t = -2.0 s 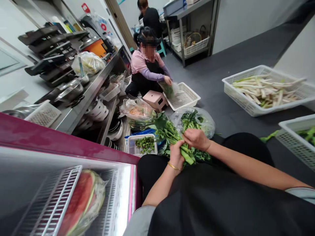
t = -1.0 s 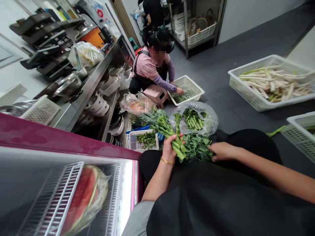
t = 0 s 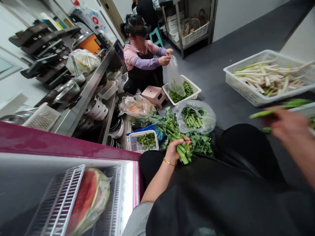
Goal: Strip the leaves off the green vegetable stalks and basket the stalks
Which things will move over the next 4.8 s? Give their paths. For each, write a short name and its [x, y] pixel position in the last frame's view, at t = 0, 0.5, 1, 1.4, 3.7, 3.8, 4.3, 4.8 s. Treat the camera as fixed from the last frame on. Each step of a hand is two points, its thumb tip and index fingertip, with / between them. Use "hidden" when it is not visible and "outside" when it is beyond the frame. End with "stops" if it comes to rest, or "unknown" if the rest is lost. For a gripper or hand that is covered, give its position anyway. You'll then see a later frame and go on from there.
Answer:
bunch of leafy green stalks: [176, 138] [180, 139] [164, 141] [170, 140] [168, 140] [169, 140] stops
left hand: [183, 141]/[185, 138] [187, 143]/[188, 138] [169, 140]/[170, 140] [173, 137]/[173, 137] [172, 139]/[171, 137] [176, 141]/[171, 138] [179, 143]/[181, 142] [177, 142]/[175, 141]

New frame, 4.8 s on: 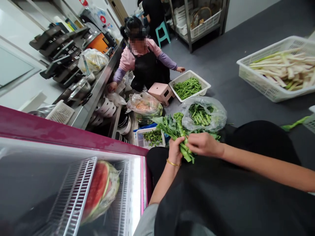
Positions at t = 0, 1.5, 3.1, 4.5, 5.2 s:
bunch of leafy green stalks: [179, 136] [181, 140] [183, 136] [196, 124] [179, 130]
left hand: [185, 137]/[182, 137] [181, 144]/[187, 141] [184, 135]/[188, 136] [204, 130]/[201, 128] [185, 133]/[186, 133]
right hand: [187, 143]/[194, 147] [203, 133]/[200, 133] [185, 131]/[192, 134] [232, 115]/[231, 125] [180, 127]/[186, 129]

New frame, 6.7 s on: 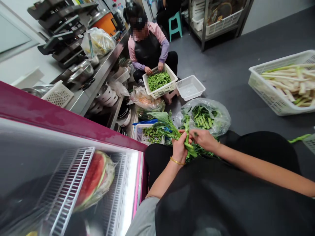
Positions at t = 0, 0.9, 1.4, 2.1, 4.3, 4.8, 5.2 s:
bunch of leafy green stalks: [180, 134] [184, 136] [194, 134] [201, 131] [194, 131] [194, 129] [194, 129]
left hand: [186, 132]/[184, 132] [194, 136]/[190, 135] [205, 141]/[205, 137] [205, 139]/[203, 139] [194, 145]/[193, 134] [186, 145]/[192, 132] [185, 146]/[193, 134]
right hand: [190, 132]/[192, 138] [196, 137]/[196, 136] [205, 133]/[204, 138] [202, 124]/[206, 130] [200, 131]/[203, 128] [198, 125]/[207, 133] [201, 128]/[202, 127]

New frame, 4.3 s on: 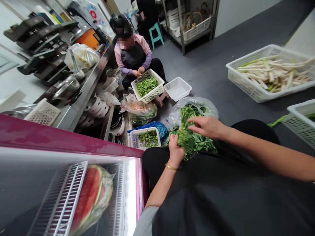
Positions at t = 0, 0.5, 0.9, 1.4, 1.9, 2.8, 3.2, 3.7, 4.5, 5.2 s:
bunch of leafy green stalks: [183, 130] [183, 127] [183, 127] [175, 135] [177, 135] [177, 134] [183, 137] [179, 138] [180, 139] [206, 129]
left hand: [185, 143]/[183, 132] [179, 144]/[182, 131] [178, 145]/[183, 132] [180, 140]/[174, 128] [180, 138]/[176, 128] [180, 139]/[177, 129] [179, 140]/[184, 132] [175, 135]/[178, 132] [179, 134]/[182, 130] [206, 124]/[203, 123]
right hand: [188, 128]/[191, 125] [185, 123]/[194, 129] [188, 126]/[189, 125] [193, 145]/[190, 143] [189, 145]/[190, 143] [188, 136]/[192, 139] [186, 124]/[187, 122] [182, 126]/[185, 125] [180, 125]/[189, 130] [213, 123]/[217, 129]

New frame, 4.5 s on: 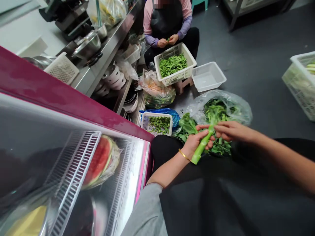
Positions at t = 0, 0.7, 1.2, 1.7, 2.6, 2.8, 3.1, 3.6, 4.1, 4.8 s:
bunch of leafy green stalks: [206, 138] [253, 137] [244, 136] [238, 136] [225, 136] [205, 134] [189, 134] [182, 134] [223, 133] [254, 123]
left hand: [207, 131]/[209, 127] [257, 132]/[248, 127] [244, 133]/[239, 125] [240, 134]/[233, 129] [220, 125]/[217, 130] [205, 126]/[204, 130] [187, 125]/[188, 130] [177, 127]/[179, 131] [229, 127]/[227, 127] [264, 137]/[252, 133]
right hand: [214, 121]/[221, 130] [271, 133]/[269, 142] [256, 130]/[262, 143] [249, 130]/[251, 138] [239, 123]/[243, 131] [226, 113]/[228, 119] [190, 112]/[197, 114] [150, 99]/[157, 100] [233, 123]/[239, 132] [252, 128]/[255, 134]

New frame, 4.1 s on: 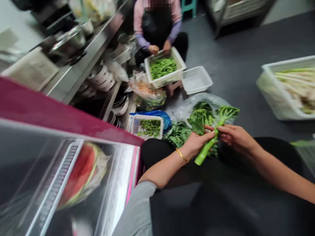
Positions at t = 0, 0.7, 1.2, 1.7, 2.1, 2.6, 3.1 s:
bunch of leafy green stalks: [209, 136] [235, 127] [205, 132] [205, 126] [193, 131] [198, 135] [195, 133]
left hand: [214, 131]/[212, 131] [244, 140]/[234, 135] [209, 136]/[208, 134] [208, 135]/[199, 134] [196, 129]/[193, 131] [200, 131]/[197, 133] [199, 130]/[194, 133]
right hand: [217, 128]/[223, 136] [234, 132]/[236, 136] [211, 128]/[217, 132] [204, 135]/[209, 137] [202, 159]/[203, 157] [204, 145]/[208, 148] [201, 149]/[204, 152]

